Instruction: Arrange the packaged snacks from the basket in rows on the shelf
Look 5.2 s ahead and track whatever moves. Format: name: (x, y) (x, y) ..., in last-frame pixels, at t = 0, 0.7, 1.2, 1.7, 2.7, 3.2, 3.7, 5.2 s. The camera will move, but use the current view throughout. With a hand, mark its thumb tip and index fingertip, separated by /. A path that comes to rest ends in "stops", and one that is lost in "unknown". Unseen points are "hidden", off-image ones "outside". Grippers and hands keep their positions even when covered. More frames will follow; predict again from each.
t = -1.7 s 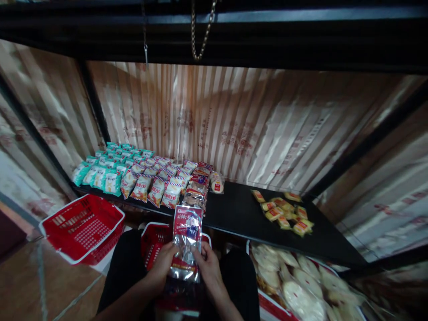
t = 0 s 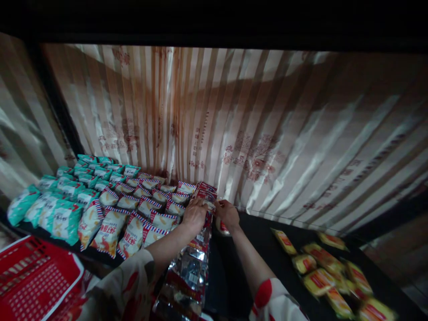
right hand: (216, 202)/(214, 205) (199, 194)/(199, 191) (193, 195)/(196, 192) (194, 193)/(196, 190) outside outside unknown

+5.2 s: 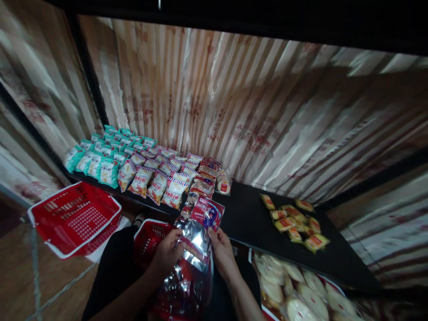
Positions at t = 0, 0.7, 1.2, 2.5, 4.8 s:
red and silver foil snack packet: (200, 232) (214, 188) (213, 172) (209, 169) (208, 167)
left hand: (184, 243)/(185, 233) (205, 205)/(211, 197) (210, 188)/(216, 182) (210, 178)/(215, 175) unknown
right hand: (209, 227)/(206, 226) (221, 184)/(223, 183) unknown

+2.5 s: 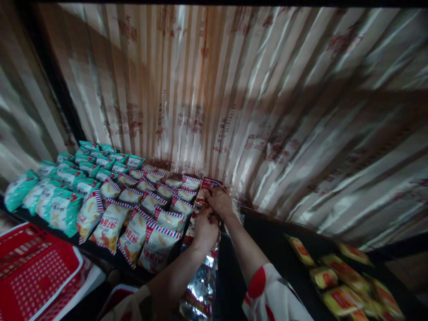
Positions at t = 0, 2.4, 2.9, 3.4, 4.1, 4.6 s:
red and silver foil snack packet: hidden hidden outside outside (226, 295) (220, 213)

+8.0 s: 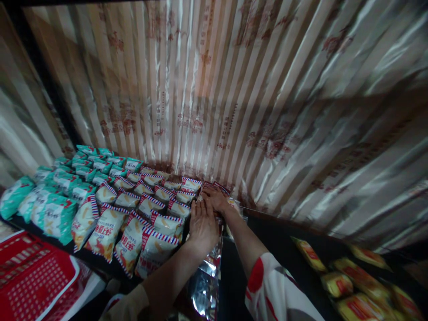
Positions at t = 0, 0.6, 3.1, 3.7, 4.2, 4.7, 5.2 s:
red and silver foil snack packet: hidden hidden outside outside outside (214, 261) (207, 228)
left hand: (215, 221)/(207, 201) (216, 222)/(206, 201) outside outside outside (192, 285)/(200, 260) (199, 268)/(200, 242)
right hand: (203, 196)/(199, 197) (198, 191)/(198, 186) outside outside outside unknown

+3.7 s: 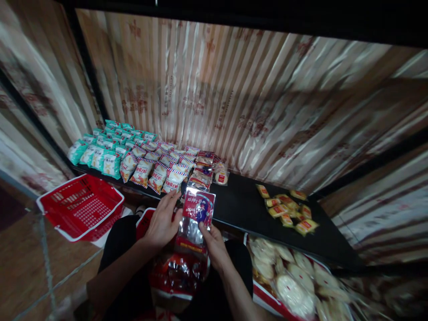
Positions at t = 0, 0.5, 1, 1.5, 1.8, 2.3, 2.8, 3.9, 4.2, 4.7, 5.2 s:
red and silver foil snack packet: (204, 161) (204, 161) (204, 161) (204, 161) (204, 161) (204, 161) (206, 162) (207, 162) (207, 162) (206, 161) (206, 150)
red and silver foil snack packet: (195, 220) (205, 204) (209, 178) (206, 170) (204, 169) (217, 173) (228, 186) (224, 188) (225, 188) (222, 171) (211, 161)
left hand: (180, 210)/(182, 195) (193, 216)/(196, 201) (198, 187)/(202, 179) (201, 184)/(202, 176) (202, 186)/(203, 177) (202, 179)/(206, 171) (212, 174)/(211, 167) (209, 170)/(209, 168) (209, 174)/(209, 171) (207, 178)/(207, 173) (202, 177)/(207, 172)
right hand: (201, 224)/(195, 223) (211, 200)/(209, 201) unknown

